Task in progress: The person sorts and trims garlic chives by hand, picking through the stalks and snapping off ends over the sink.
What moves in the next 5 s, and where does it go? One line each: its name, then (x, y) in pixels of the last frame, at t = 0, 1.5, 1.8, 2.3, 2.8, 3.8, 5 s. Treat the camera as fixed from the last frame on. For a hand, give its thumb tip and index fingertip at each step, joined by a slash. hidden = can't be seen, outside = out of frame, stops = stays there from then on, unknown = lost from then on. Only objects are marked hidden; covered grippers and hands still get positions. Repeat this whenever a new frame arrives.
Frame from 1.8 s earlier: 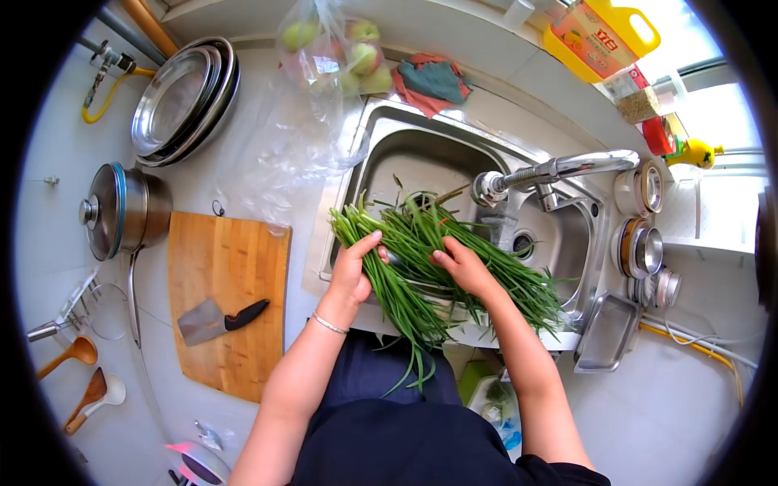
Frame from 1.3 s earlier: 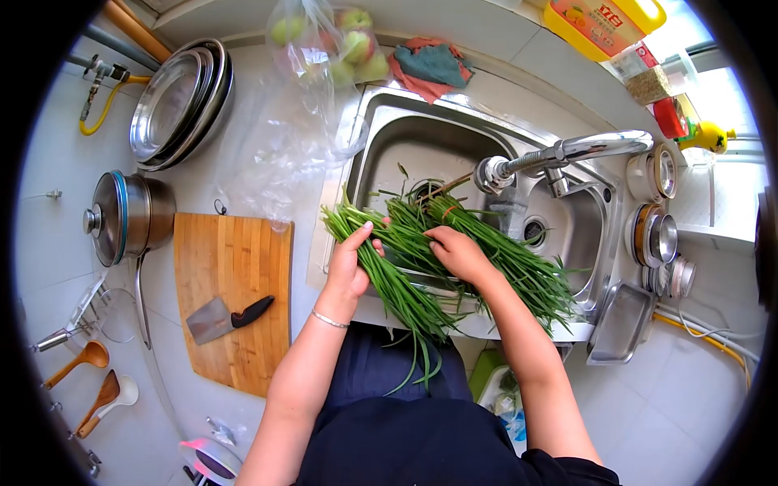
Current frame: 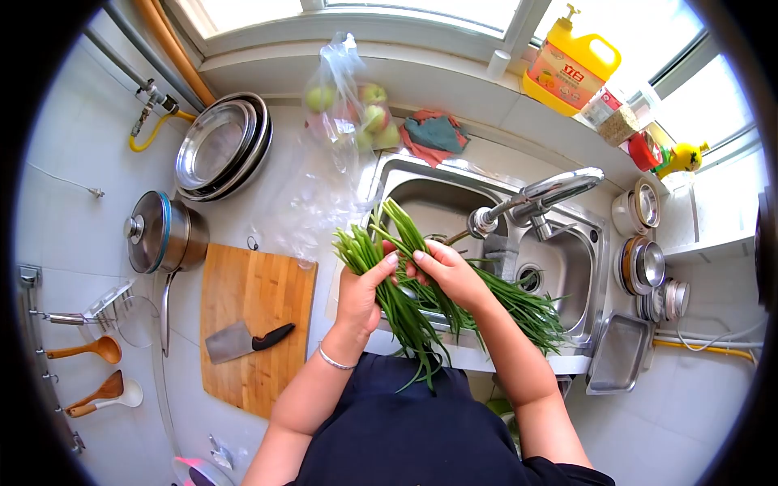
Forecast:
small handful of garlic chives: (419, 253) (447, 221) (440, 226) (425, 235) (437, 231) hidden hidden
left hand: (391, 256)/(390, 247) (393, 259)/(392, 249) (397, 256)/(396, 246) (406, 262)/(399, 249) (407, 262)/(399, 254) (394, 243)/(390, 236) (377, 254)/(380, 239)
right hand: (415, 254)/(405, 258) (429, 219)/(432, 220) (416, 233)/(422, 224) (403, 244)/(405, 239) (416, 235)/(413, 238) (415, 268)/(423, 223) (387, 240)/(382, 228)

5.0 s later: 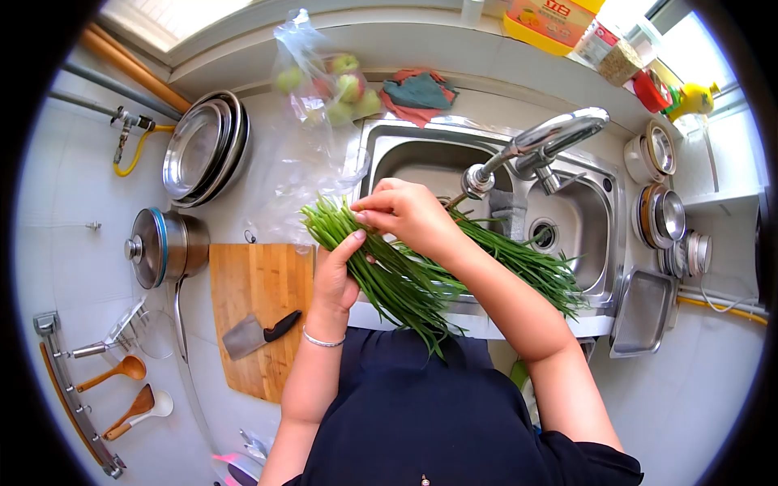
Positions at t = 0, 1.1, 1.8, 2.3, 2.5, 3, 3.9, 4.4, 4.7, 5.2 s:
large bunch of garlic chives: (374, 267) (324, 285) (322, 281) (318, 272) (314, 276) (320, 274) (283, 284) (381, 257) (380, 262) (390, 270)
single garlic chive stalk: hidden hidden hidden hidden hidden hidden hidden (419, 245) (414, 243) (409, 229)
left hand: (359, 233)/(361, 216) (253, 255)/(252, 248) (272, 254)/(271, 249) (257, 246)/(256, 243) (270, 249)/(265, 243) (311, 253)/(305, 241) (248, 252)/(249, 249) (391, 225)/(386, 217) (387, 228)/(381, 218) (408, 246)/(398, 223)
right hand: (364, 218)/(358, 205) (460, 272)/(466, 265) (375, 256)/(377, 253) (462, 211)/(470, 210) (457, 215)/(464, 214) (334, 274)/(335, 260) (420, 228)/(420, 229) (408, 237)/(402, 235) (407, 250)/(406, 242) (408, 230)/(412, 224)

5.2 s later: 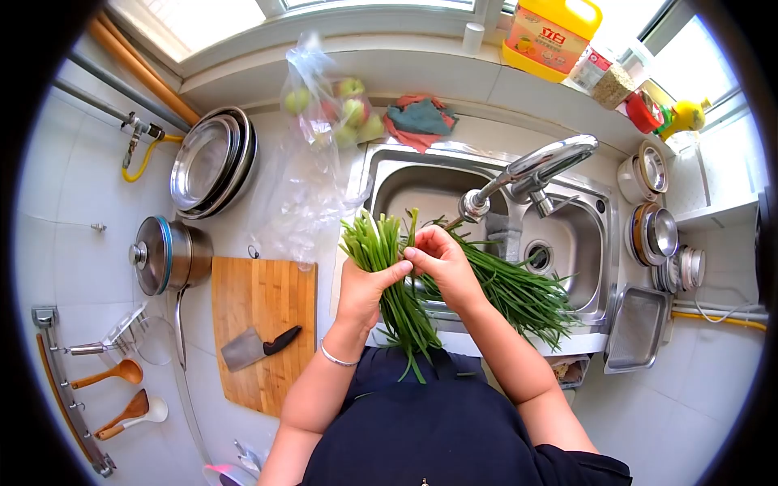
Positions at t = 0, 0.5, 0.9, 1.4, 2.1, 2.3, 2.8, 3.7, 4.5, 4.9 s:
large bunch of garlic chives: (391, 287) (386, 290) (383, 287) (379, 288) (340, 294) (330, 287) (317, 280) (383, 274) (372, 278) (376, 284)
small handful of garlic chives: hidden hidden hidden hidden hidden hidden (422, 250) (419, 248) (450, 245) (434, 251)
left hand: (409, 265)/(399, 244) (404, 266)/(397, 241) (398, 263)/(390, 243) (387, 258)/(385, 242) (323, 261)/(319, 251) (297, 260)/(298, 253) (293, 260)/(294, 252) (388, 243)/(372, 223) (372, 242)/(364, 231) (371, 250)/(362, 234)
right hand: (408, 250)/(412, 245) (405, 236)/(411, 222) (414, 211)/(414, 209) (396, 230)/(396, 222) (416, 229)/(404, 223) (426, 242)/(420, 235) (422, 253)/(424, 244) (410, 260)/(406, 245) (428, 247)/(423, 241) (404, 267)/(404, 258)

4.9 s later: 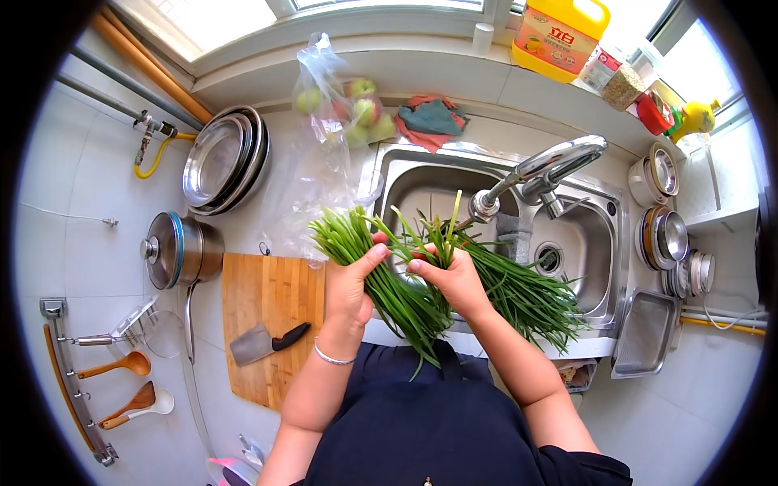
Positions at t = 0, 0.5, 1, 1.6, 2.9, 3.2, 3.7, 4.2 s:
small handful of garlic chives: (442, 250) (447, 240) (437, 224) (431, 228) (454, 236) (451, 236) (431, 244) (471, 215)
left hand: (380, 248)/(371, 233) (396, 254)/(386, 238) (401, 258)/(392, 237) (405, 256)/(395, 238) (377, 233)/(368, 214) (376, 240)/(368, 222) (391, 242)/(385, 230) (364, 237)/(366, 230)
right hand: (412, 266)/(412, 257) (421, 237)/(417, 240) (406, 226)/(409, 222) (413, 225)/(420, 219) (435, 247)/(427, 240) (434, 243)/(424, 231) (417, 250)/(408, 251) (455, 215)/(445, 215)

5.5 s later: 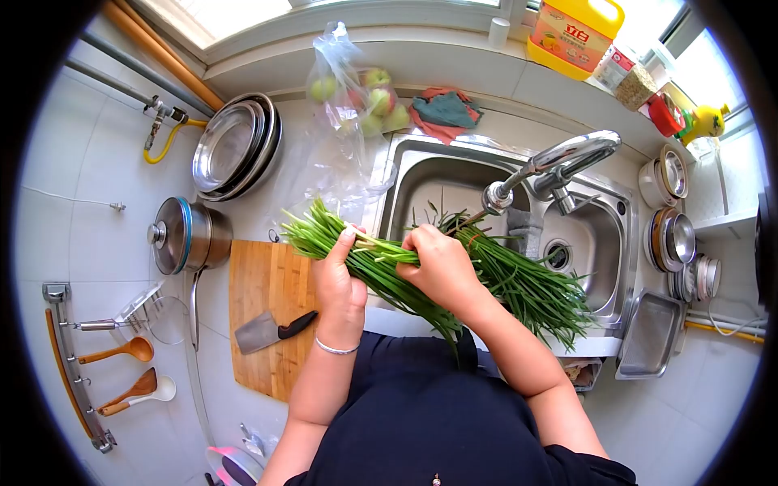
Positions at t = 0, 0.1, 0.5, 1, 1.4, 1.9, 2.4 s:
large bunch of garlic chives: (371, 267) (362, 262) (377, 275) (408, 256) (408, 263) (412, 268) (376, 263)
small handful of garlic chives: (404, 254) (425, 247) (464, 213) (435, 229) (441, 231) (455, 234) (583, 229)
left hand: (350, 229)/(341, 224) (339, 230)/(331, 225) (365, 239)/(355, 217) (417, 222)/(407, 209) (415, 232)/(407, 222) (415, 240)/(403, 222) (365, 224)/(357, 200)
right hand: (406, 264)/(412, 250) (425, 254)/(434, 244) (456, 215)/(446, 215) (433, 232)/(422, 234) (438, 230)/(428, 229) (434, 232)/(423, 228) (565, 216)/(545, 208)

